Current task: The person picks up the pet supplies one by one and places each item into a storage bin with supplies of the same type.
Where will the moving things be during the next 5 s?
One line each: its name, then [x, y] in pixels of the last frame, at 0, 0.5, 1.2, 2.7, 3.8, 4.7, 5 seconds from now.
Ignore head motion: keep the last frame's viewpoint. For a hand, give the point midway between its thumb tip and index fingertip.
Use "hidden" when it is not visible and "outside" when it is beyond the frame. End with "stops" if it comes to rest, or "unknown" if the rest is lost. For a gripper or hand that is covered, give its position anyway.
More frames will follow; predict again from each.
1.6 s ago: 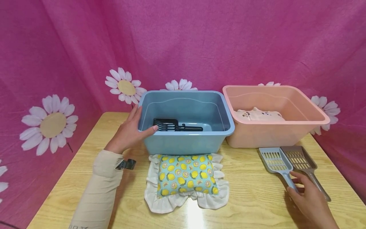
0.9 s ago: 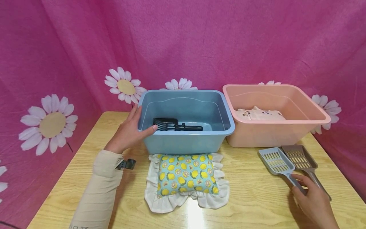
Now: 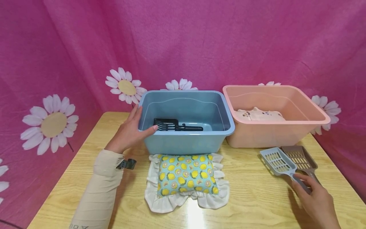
light blue litter scoop: [284, 167] [284, 167] [285, 165] [279, 161] [279, 160] [279, 154] [278, 153]
right hand: [291, 175] [291, 175] [292, 174] [289, 170] [292, 169] [292, 165] [291, 164]

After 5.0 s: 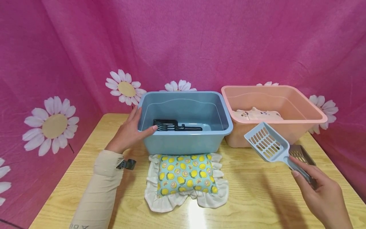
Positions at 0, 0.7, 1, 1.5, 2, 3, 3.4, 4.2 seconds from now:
light blue litter scoop: [276, 151] [270, 141] [267, 138] [259, 133] [249, 125] [234, 119] [229, 116] [221, 107]
right hand: [289, 162] [282, 154] [279, 150] [272, 144] [261, 135] [246, 128] [241, 125] [234, 116]

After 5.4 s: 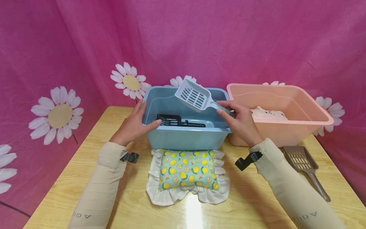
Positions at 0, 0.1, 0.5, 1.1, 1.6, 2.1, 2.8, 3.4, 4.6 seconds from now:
light blue litter scoop: [203, 100] [200, 100] [193, 98] [189, 94] [185, 94] [183, 97] [180, 105] [180, 113] hidden
right hand: [218, 108] [216, 107] [210, 104] [204, 101] [199, 100] [199, 102] [197, 107] [196, 112] [192, 114]

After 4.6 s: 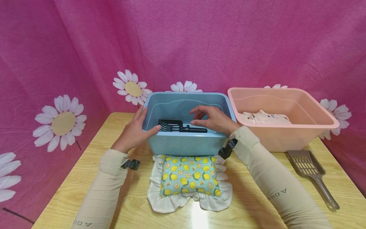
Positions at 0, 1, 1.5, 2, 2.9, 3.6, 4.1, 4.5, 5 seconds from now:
right hand: [192, 119] [193, 117] [201, 112] [213, 117] [235, 127] [254, 133] [263, 138] [268, 139] [279, 142]

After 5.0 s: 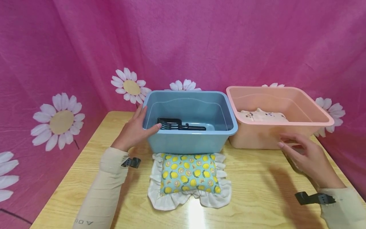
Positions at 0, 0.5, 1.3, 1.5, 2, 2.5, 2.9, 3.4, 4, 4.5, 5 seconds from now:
brown litter scoop: [300, 165] [300, 165] [300, 165] [300, 165] [300, 165] [300, 165] [300, 165] [300, 165] [309, 166] stops
right hand: [277, 140] [288, 142] [304, 153] [306, 156] [310, 163] [313, 169] [314, 173] [313, 174] [313, 173] [315, 174] [319, 174]

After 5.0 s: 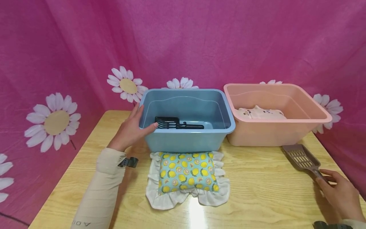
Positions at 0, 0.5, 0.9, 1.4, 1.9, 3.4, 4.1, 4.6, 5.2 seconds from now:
brown litter scoop: [307, 163] [310, 164] [310, 162] [311, 161] [309, 159] [303, 152] [288, 140] [271, 133] [253, 123]
right hand: [317, 171] [320, 170] [319, 169] [318, 169] [318, 166] [314, 159] [298, 148] [282, 139] [265, 128]

